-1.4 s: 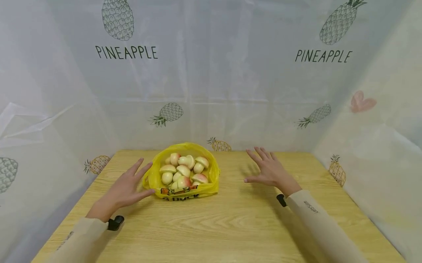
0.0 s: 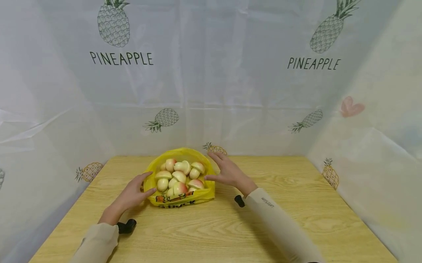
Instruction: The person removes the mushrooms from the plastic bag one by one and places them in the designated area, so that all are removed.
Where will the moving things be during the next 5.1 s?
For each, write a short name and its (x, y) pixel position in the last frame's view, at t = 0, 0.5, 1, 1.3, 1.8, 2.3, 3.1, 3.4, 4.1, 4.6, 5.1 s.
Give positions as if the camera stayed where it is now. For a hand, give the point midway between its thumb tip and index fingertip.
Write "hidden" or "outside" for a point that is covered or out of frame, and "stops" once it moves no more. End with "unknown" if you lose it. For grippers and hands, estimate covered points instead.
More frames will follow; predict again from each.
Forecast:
right hand: (206, 166) (201, 169) (197, 166) (194, 168) (193, 169) (193, 169) (191, 169) (191, 168) (192, 167) (192, 165) (199, 166)

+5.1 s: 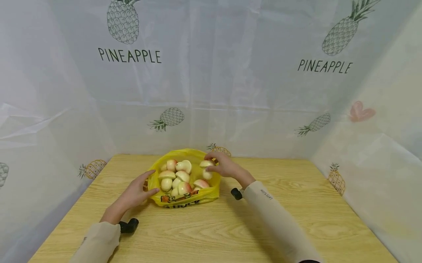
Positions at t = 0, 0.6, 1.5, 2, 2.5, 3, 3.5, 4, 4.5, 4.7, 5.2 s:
cream mushroom with pink-tinged cap: (207, 169) (226, 171) (233, 170) stops
right hand: (204, 167) (224, 168) (231, 166) (231, 166) (230, 166) (227, 166) stops

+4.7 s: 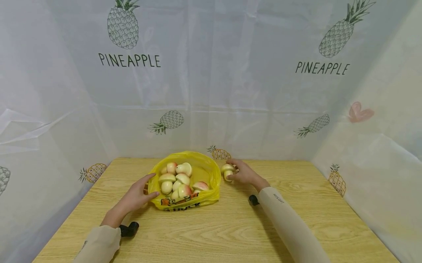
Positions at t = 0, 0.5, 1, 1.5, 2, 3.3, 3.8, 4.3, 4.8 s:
right hand: (228, 171) (229, 171) (228, 171) (228, 170) (222, 167) (200, 184) (198, 187) (199, 181) (198, 179)

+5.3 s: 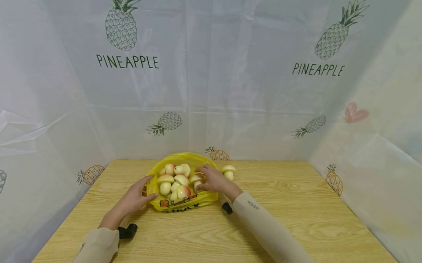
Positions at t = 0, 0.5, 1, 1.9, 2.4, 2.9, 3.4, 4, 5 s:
cream mushroom with pink-tinged cap: (197, 182) (197, 181) (198, 181) (198, 180) (198, 177) (208, 173) (224, 172) (241, 170) (243, 173)
right hand: (195, 182) (195, 183) (195, 183) (195, 183) (196, 179) (206, 175) (223, 174) (241, 170) (243, 173)

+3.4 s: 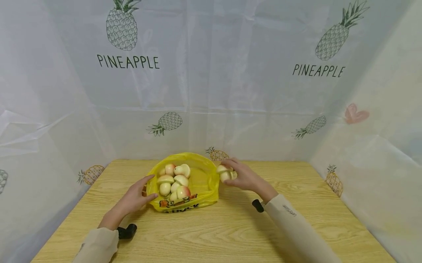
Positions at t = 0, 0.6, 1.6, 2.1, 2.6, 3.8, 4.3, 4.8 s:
cream mushroom with pink-tinged cap: (224, 172) (240, 170) (243, 174) (243, 173) (243, 173) hidden (244, 173) (244, 173)
right hand: (223, 174) (241, 171) (243, 174) (243, 173) (242, 173) (227, 169) (213, 171) (202, 173)

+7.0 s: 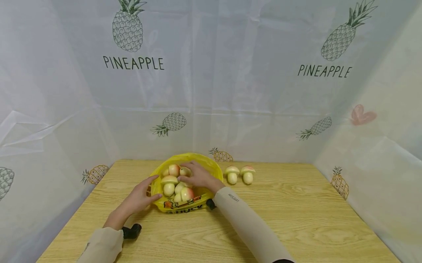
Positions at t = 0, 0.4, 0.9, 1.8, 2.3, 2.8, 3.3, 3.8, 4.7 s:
cream mushroom with pink-tinged cap: (186, 172) (191, 172) (195, 174) (198, 175) (197, 177) (197, 177) (198, 174) (207, 174) (236, 176)
right hand: (178, 173) (185, 173) (194, 175) (196, 175) (194, 178) (195, 178) (196, 176) (204, 176) (235, 177)

